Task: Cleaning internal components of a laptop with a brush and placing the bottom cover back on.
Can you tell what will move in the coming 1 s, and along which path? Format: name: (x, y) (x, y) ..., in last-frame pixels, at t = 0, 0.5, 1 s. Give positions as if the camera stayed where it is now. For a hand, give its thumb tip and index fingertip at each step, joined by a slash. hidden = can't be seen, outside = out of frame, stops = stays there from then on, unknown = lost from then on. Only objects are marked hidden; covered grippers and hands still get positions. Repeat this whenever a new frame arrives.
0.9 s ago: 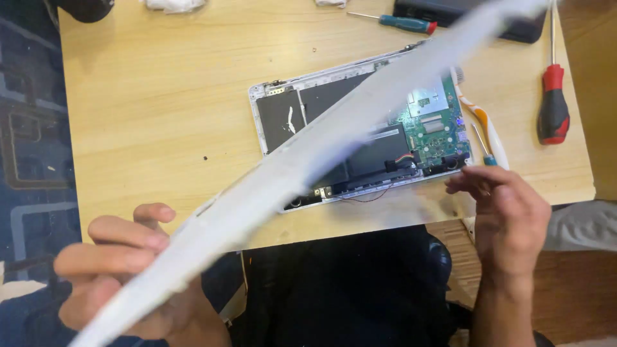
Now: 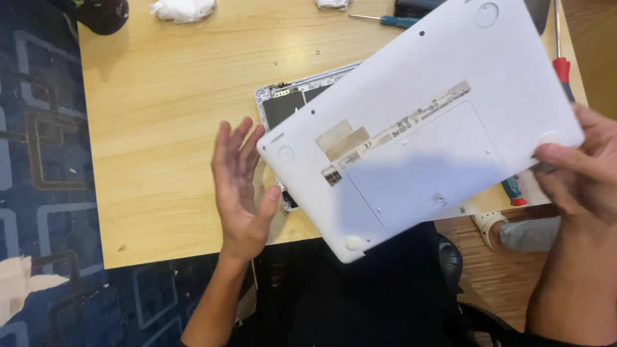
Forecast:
white laptop bottom cover: (421, 125) (447, 176) (486, 256)
left hand: (276, 186)/(225, 125) (327, 201)/(331, 122) (390, 294)/(420, 198)

